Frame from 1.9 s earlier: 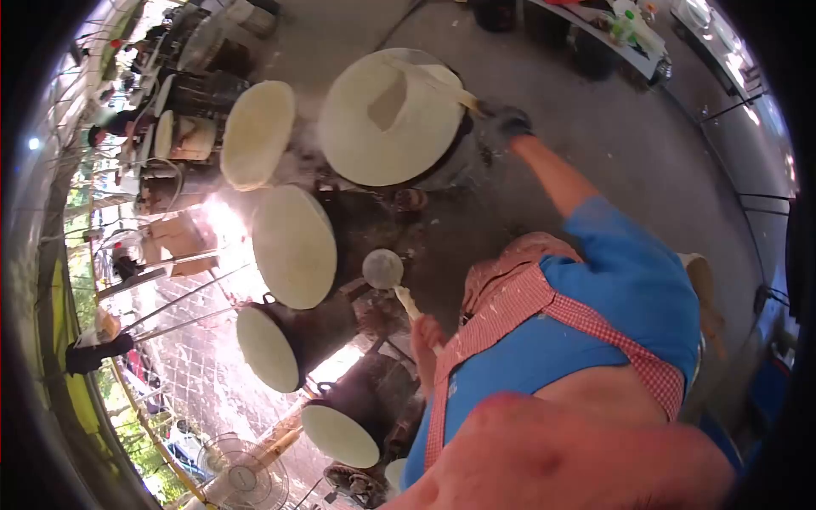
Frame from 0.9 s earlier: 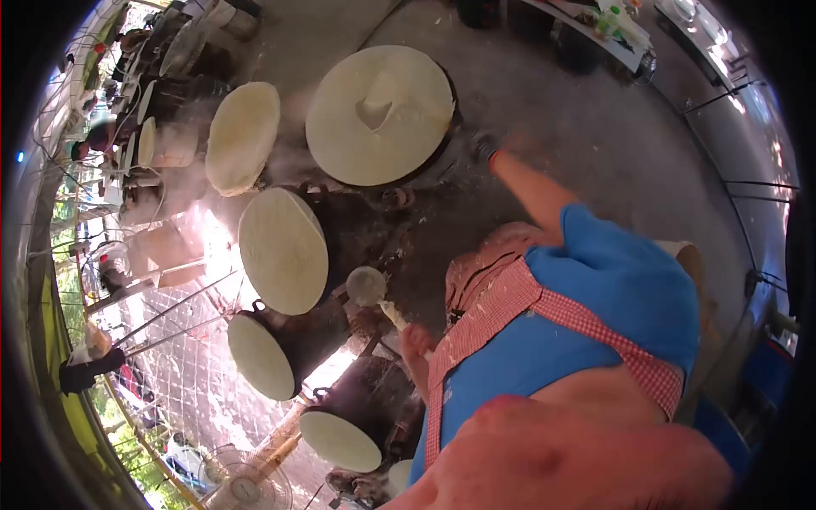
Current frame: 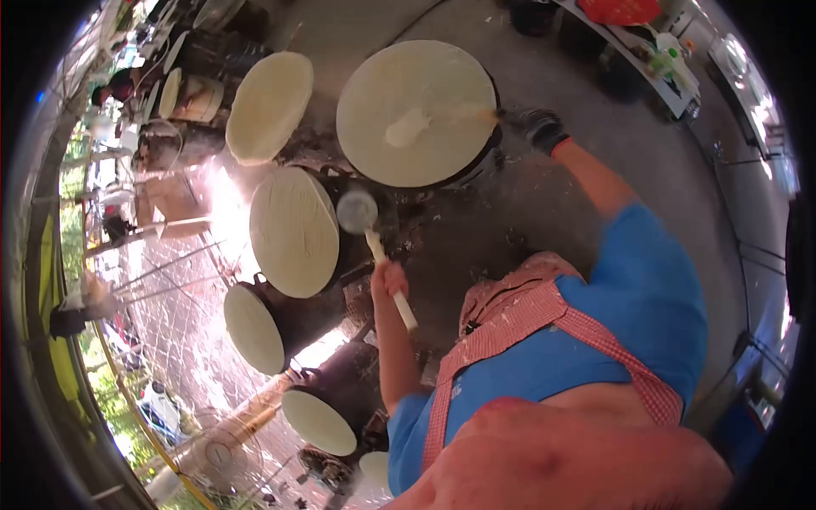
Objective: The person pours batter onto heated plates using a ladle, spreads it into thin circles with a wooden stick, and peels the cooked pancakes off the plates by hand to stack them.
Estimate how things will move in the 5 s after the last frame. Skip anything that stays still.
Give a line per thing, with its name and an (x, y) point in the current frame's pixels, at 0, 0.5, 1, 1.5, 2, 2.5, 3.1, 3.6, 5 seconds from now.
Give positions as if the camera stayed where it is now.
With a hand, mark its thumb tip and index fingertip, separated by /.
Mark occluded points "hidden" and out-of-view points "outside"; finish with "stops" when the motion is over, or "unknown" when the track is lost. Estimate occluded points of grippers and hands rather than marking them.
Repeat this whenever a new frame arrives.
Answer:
metal ladle with pale handle: (375, 245) (395, 183) (381, 272) (386, 338) (340, 371) (357, 385) (336, 359) (311, 351) (606, 430)
long flat wooden stick: (467, 115) (451, 165) (412, 202) (390, 192) (356, 255) (322, 317) (232, 67) (282, 48) (544, 452)
thin round pancake: (293, 232) (293, 232) (293, 232) (293, 232) (293, 232) (290, 237) (230, 122) (268, 108) hidden
left hand: (383, 259)/(382, 274) (406, 192)/(404, 193) (397, 287)/(392, 279) (407, 351)/(417, 358) (352, 377)/(355, 376) (362, 389)/(371, 398) (346, 367)/(349, 371) (319, 361)/(315, 356) (607, 416)/(607, 417)
right hand: (503, 118)/(503, 111) (512, 197)/(506, 183) (495, 227)/(492, 207) (454, 198)/(453, 183) (408, 234)/(399, 217) (320, 258)/(317, 256) (231, 74)/(237, 74) (302, 75)/(314, 73) (521, 450)/(515, 451)

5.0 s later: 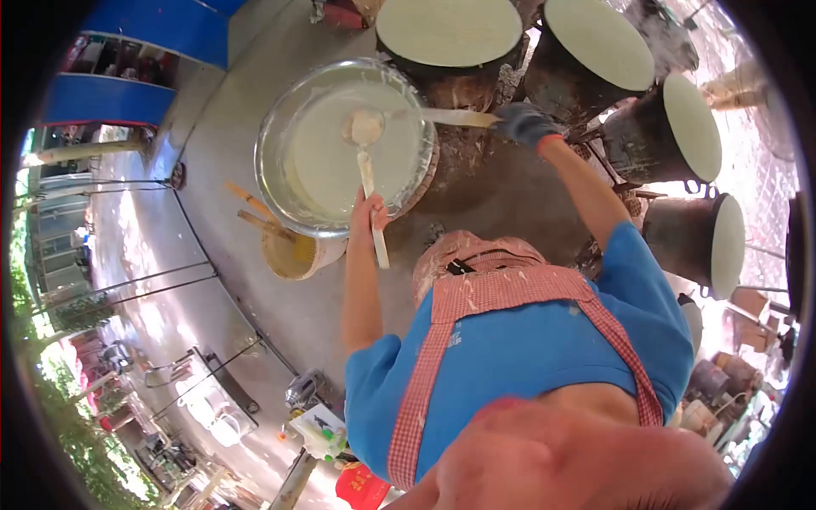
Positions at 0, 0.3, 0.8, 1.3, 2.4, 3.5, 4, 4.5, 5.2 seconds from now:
metal ladle with pale handle: (365, 170) (356, 193) (230, 126) (296, 112) (689, 360) (695, 287) (694, 289) (683, 263) (669, 242)
long flat wooden stick: (453, 117) (394, 142) (347, 96) (402, 125) (665, 396) (663, 400) (677, 367) (673, 372) (674, 350)
left hand: (376, 196)/(373, 190) (366, 196)/(362, 200) (233, 137)/(238, 142) (283, 117)/(292, 125) (685, 356)/(693, 360) (684, 275)/(694, 280) (682, 281)/(694, 282) (669, 270)/(679, 260) (654, 253)/(663, 239)
right hand: (495, 129)/(498, 119) (433, 145)/(441, 138) (407, 124)/(412, 107) (459, 162)/(469, 163) (632, 399)/(636, 404) (654, 384)/(650, 382) (658, 378)/(653, 375) (652, 394)/(656, 388) (645, 388)/(648, 385)

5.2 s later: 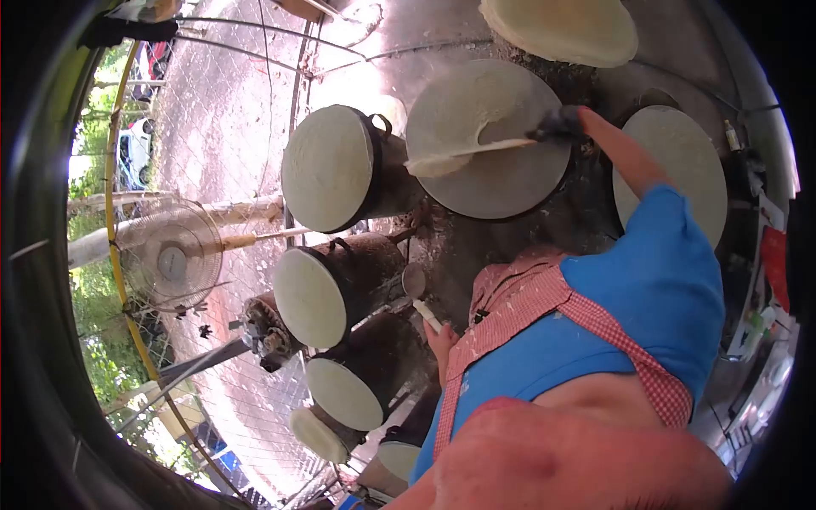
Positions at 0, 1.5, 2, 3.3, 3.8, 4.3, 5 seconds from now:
metal ladle with pale handle: (422, 310) (412, 339) (402, 359) (418, 335) (417, 333) (426, 236) (402, 331)
long flat wooden stick: (478, 149) (484, 233) (537, 209) (562, 150) (546, 145) (571, 171) (453, 259)
left hand: (446, 325)/(426, 315) (426, 361)/(413, 342) (415, 381)/(415, 392) (427, 353)/(424, 364) (420, 344)/(419, 358) (440, 243)/(434, 255) (399, 330)/(405, 333)
right hand: (548, 142)/(541, 137) (531, 272)/(530, 261) (550, 251)/(549, 241) (559, 196)/(562, 190) (571, 173)/(572, 163) (592, 217)/(589, 201) (500, 282)/(496, 267)

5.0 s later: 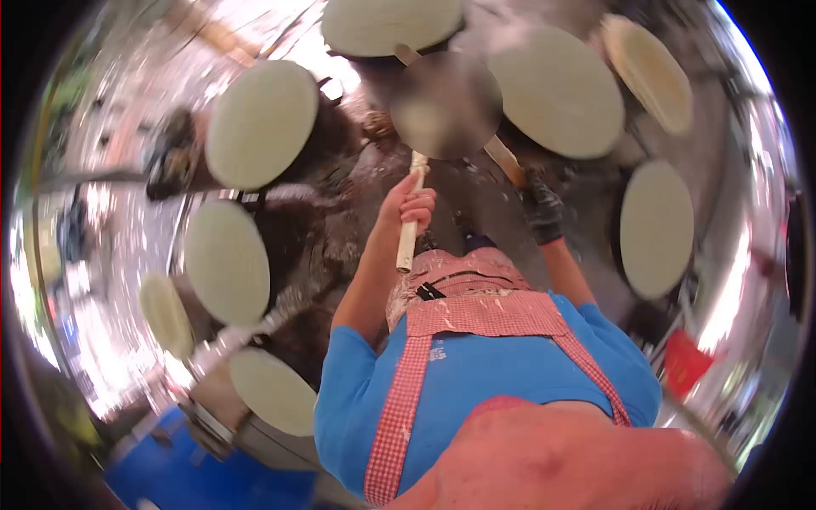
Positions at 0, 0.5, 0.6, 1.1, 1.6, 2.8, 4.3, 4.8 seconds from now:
metal ladle with pale handle: (417, 172) (362, 303) (356, 327) (335, 316) (353, 280) (318, 241) (411, 283) (410, 449)
long flat wooden stick: (491, 144) (349, 160) (357, 161) (351, 174) (291, 200) hidden (447, 29) (364, 434)
thin round pancake: (261, 124) (261, 124) (261, 124) (261, 124) (259, 125) outside (650, 72) (650, 72)
left hand: (411, 171)/(424, 174) (367, 307)/(376, 321) (362, 332)/(372, 348) (342, 327)/(342, 317) (362, 292)/(358, 281) (324, 255)/(328, 257) (419, 298)/(428, 285) (424, 445)/(416, 442)
right hand: (525, 192)/(530, 175) (421, 170)/(420, 163) (407, 174)/(410, 166) (418, 177)/(415, 160) (303, 130)/(290, 132) outside (474, 49)/(474, 46) (348, 424)/(341, 419)

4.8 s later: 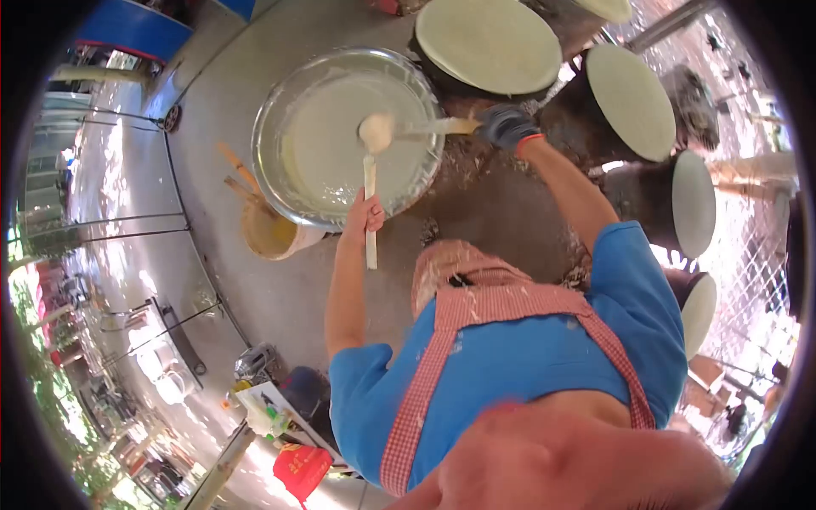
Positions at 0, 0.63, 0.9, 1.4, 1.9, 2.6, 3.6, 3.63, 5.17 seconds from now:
metal ladle with pale handle: (370, 175) (348, 148) (143, 101) (479, 74) (690, 239) (716, 192) (667, 168) (670, 170) (642, 187)
long flat wooden stick: (436, 127) (436, 145) outside (568, 138) (663, 281) (710, 249) (699, 212) (699, 204) (689, 202)
left hand: (377, 201)/(375, 186) (358, 156)/(351, 168) (217, 131)/(194, 126) (468, 130)/(467, 149) (685, 233)/(690, 245) (706, 196)/(717, 187) (652, 177)/(661, 164) (656, 180)/(665, 166) (638, 219)/(634, 188)
right hand: (475, 120)/(479, 113) (491, 173)/(496, 162) (511, 67)/(508, 45) (598, 214)/(597, 207) (643, 340)/(639, 340) (696, 268)/(700, 267) (689, 238)/(688, 240) (689, 240)/(689, 240) (699, 251)/(696, 246)

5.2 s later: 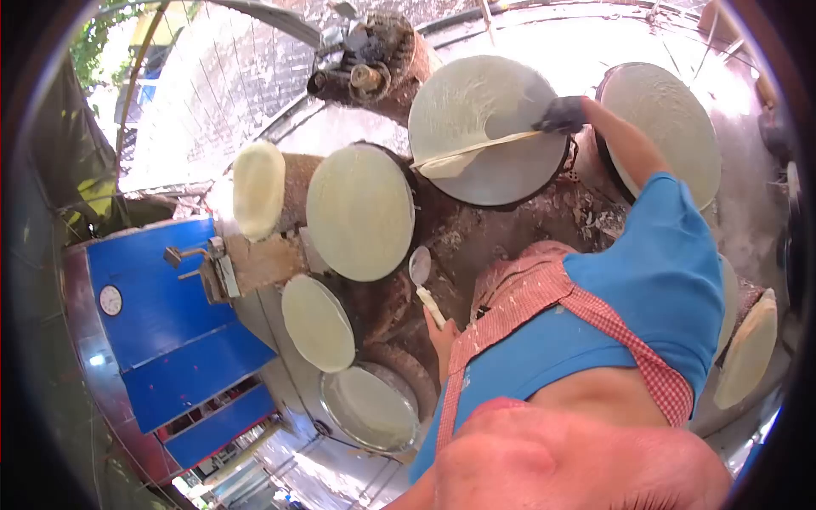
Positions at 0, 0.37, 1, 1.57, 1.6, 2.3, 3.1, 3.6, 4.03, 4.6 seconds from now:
metal ladle with pale handle: (426, 297) (425, 314) (403, 334) (387, 350) (388, 353) (436, 316) (416, 317) (415, 280) (452, 213) (426, 318)
long flat wooden stick: (478, 147) (466, 148) (463, 223) (516, 206) (531, 213) (555, 186) (508, 170) (541, 162) (540, 197) (457, 245)
left hand: (450, 324)/(425, 310) (451, 337)/(424, 323) (418, 361)/(403, 339) (405, 377)/(398, 360) (406, 379)/(398, 362) (446, 343)/(446, 333) (420, 338)/(415, 349) (415, 293)/(414, 303) (472, 222)/(461, 222) (424, 322)/(433, 318)
right hand: (555, 131)/(548, 129) (540, 117)/(537, 117) (501, 264)/(501, 251) (537, 248)/(538, 239) (544, 254)/(546, 244) (567, 216)/(566, 208) (545, 211)/(546, 201) (577, 179)/(588, 162) (567, 240)/(567, 227) (528, 296)/(527, 276)

